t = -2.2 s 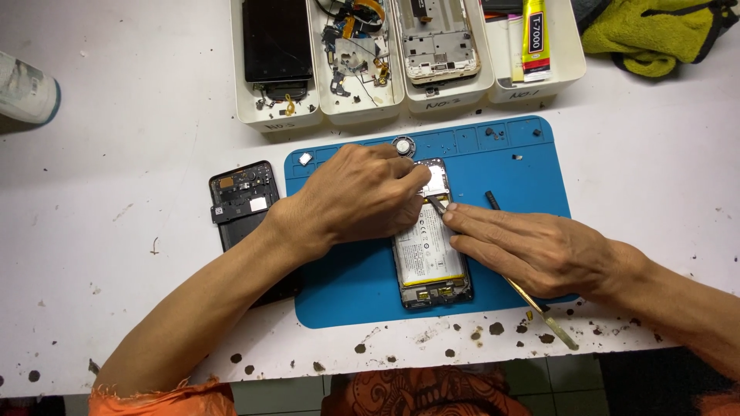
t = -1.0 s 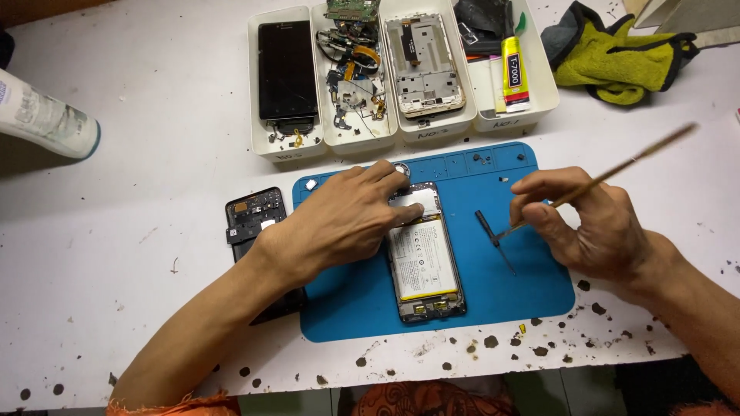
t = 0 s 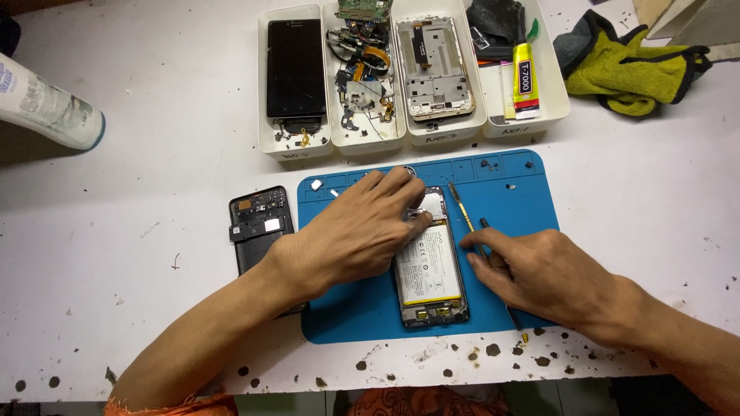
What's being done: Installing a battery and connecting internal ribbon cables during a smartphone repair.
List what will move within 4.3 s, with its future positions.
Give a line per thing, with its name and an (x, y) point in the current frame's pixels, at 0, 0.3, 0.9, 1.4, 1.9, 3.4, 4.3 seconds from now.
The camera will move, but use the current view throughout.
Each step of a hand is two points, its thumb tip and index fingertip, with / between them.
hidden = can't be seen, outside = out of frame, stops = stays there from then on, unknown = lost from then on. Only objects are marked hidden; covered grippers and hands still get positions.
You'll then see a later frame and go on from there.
small black screwdriver: (487, 229) (487, 229) (487, 229) (487, 229) (487, 229) (487, 229) (447, 171)
left hand: (415, 228)/(420, 216) (399, 241)/(416, 227) (402, 306)/(396, 255) (398, 306)/(399, 253) (399, 331)/(396, 255) (357, 162)/(382, 148) (373, 183)/(396, 182)
right hand: (471, 270)/(461, 244) (466, 273)/(460, 246) (456, 305)/(446, 250) (463, 315)/(446, 250) (461, 326)/(446, 250) (482, 259)/(469, 219) (469, 160)/(459, 150)

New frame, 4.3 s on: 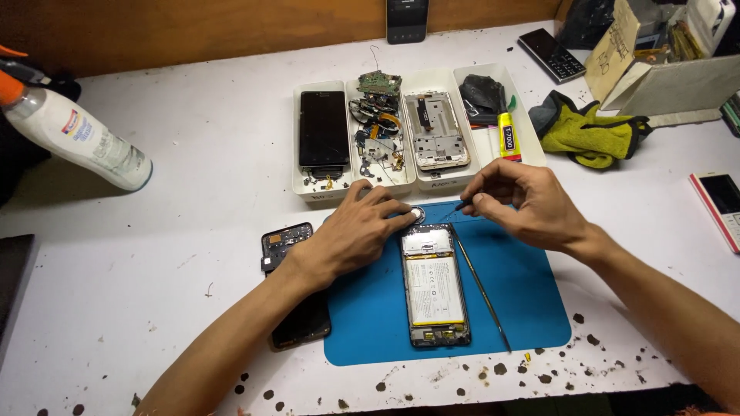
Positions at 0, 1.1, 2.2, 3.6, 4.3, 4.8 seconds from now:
small black screwdriver: (461, 207) (444, 213) (449, 213) (451, 213) (436, 215) (486, 213)
left hand: (393, 221)/(411, 221) (387, 223)/(411, 221) (383, 223)/(413, 221) (378, 223)/(411, 231) (374, 224)/(411, 231) (369, 231)/(414, 229)
right hand: (473, 202)/(464, 195) (449, 213)/(447, 209) (466, 215)/(455, 212) (468, 215)/(458, 211) (453, 219)/(441, 218) (493, 207)/(476, 204)

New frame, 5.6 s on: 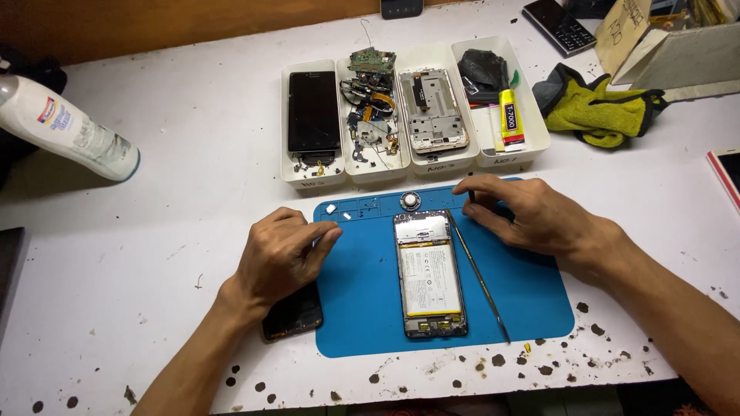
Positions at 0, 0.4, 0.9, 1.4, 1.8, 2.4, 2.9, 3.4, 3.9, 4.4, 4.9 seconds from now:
small black screwdriver: (472, 198) (469, 201) (466, 203) (468, 205) (470, 196) (473, 192) (470, 185) (384, 180) stops
left hand: (338, 227)/(339, 231) (327, 225)/(325, 235) (334, 228)/(336, 227) (305, 212)/(309, 209) (310, 215)/(313, 211) (326, 223)/(330, 220) (326, 221)/(333, 221) (318, 218)/(326, 219) stops
right hand: (471, 207)/(453, 184) (477, 217)/(451, 186) (476, 218)/(447, 182) (479, 230)/(451, 190) (482, 220)/(457, 180) (475, 214)/(459, 175) (464, 190)/(460, 152) (387, 181)/(380, 170) (380, 184)/(372, 176) stops

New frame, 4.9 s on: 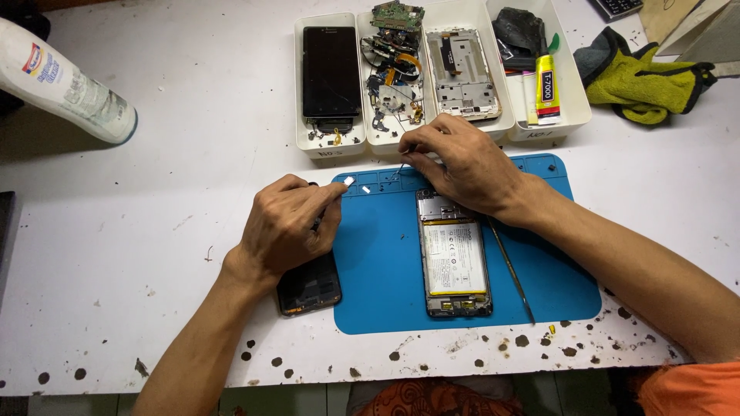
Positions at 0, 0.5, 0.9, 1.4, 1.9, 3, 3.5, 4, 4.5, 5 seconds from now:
small black screwdriver: (407, 154) (455, 152) (488, 184) (486, 180) (496, 172) (487, 190) (500, 173) (505, 168) (506, 174) (505, 176)
left hand: (340, 193)/(345, 195) (342, 192)/(347, 192) (369, 196)/(376, 187) (416, 202)/(426, 194) (426, 211)/(430, 201) (406, 210)/(427, 210) (393, 184)/(406, 182) (399, 186)/(399, 186) (393, 188)/(409, 187) (393, 189)/(411, 195)
right hand: (409, 156)/(400, 148) (450, 154)/(448, 141) (493, 166)/(488, 160) (493, 168)/(491, 165) (508, 158)/(504, 160) (497, 180)/(493, 174) (511, 162)/(510, 158) (515, 154)/(512, 148) (513, 159)/(507, 150) (512, 163)/(507, 155)

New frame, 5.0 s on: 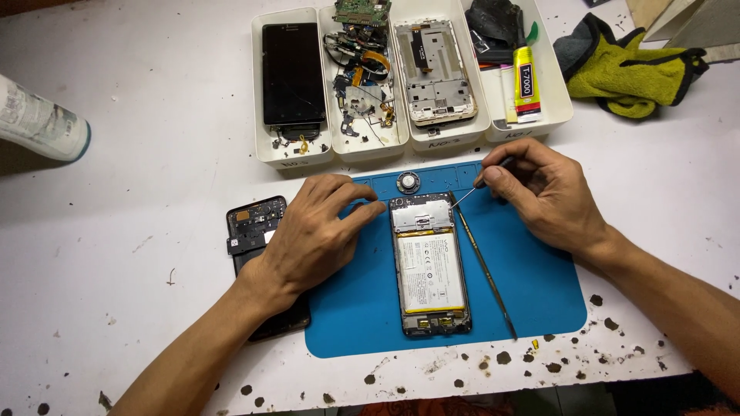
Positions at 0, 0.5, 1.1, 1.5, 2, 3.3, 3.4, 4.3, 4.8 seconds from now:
small black screwdriver: (481, 184) (482, 176) (431, 174) (428, 174) (426, 176) (427, 176) (427, 176) (421, 179) (391, 197)
left hand: (360, 202)/(380, 208) (360, 227)/(398, 227) (356, 234)/(402, 228) (356, 235)/(402, 227) (356, 234)/(402, 227) (358, 234)/(401, 228) (357, 234)/(402, 228) stops
right hand: (487, 170)/(482, 160) (489, 159)/(486, 154) (419, 173)/(417, 167) (421, 170)/(420, 167) (421, 173)/(422, 169) (422, 170)/(423, 165) (421, 172)/(421, 165) (419, 177)/(418, 166) (396, 195)/(367, 170)

